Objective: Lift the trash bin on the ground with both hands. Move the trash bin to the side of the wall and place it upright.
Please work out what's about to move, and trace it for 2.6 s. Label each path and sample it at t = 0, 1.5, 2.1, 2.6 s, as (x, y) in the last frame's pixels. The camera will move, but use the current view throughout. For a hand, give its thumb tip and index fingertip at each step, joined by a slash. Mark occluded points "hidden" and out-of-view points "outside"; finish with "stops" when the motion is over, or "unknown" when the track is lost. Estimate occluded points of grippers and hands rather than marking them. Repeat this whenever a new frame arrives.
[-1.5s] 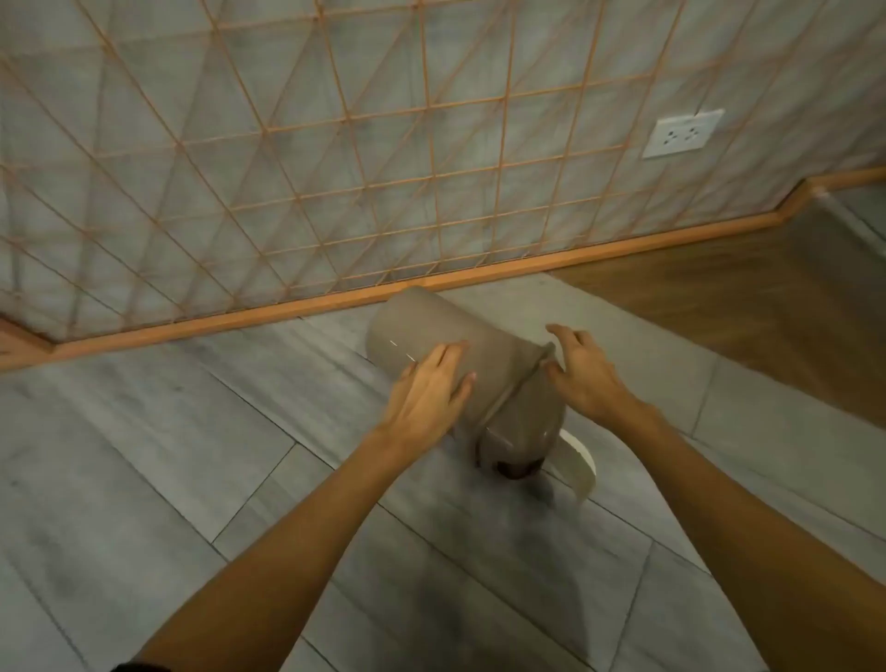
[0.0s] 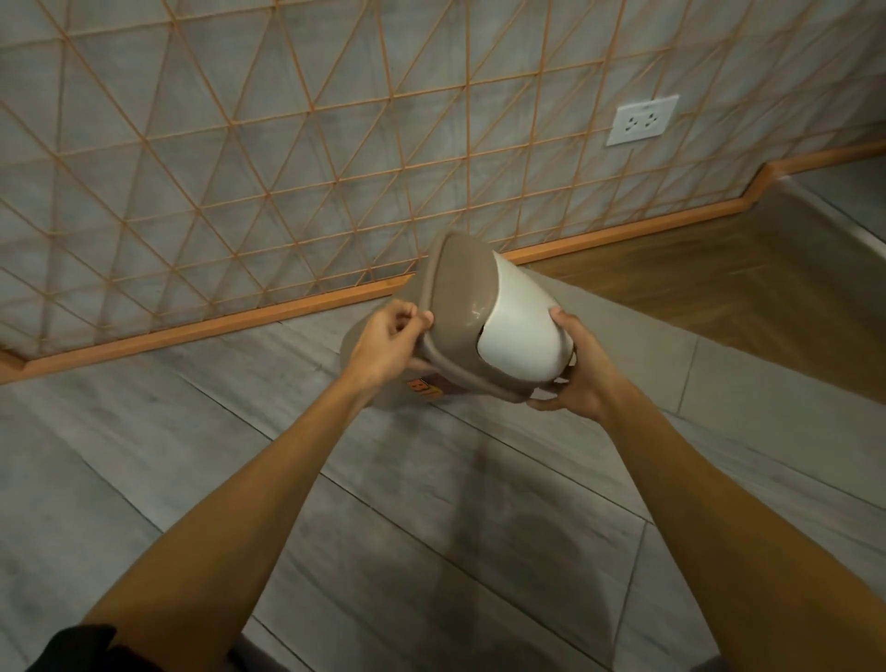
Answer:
brown trash bin with white swing lid: (460, 326) (449, 329) (441, 278) (433, 270)
left hand: (429, 312)/(424, 324) (424, 366)/(374, 322) (421, 291)/(377, 258) (413, 281)/(371, 245)
right hand: (547, 314)/(543, 334) (499, 354)/(521, 285) (484, 281)/(494, 225) (482, 268)/(483, 218)

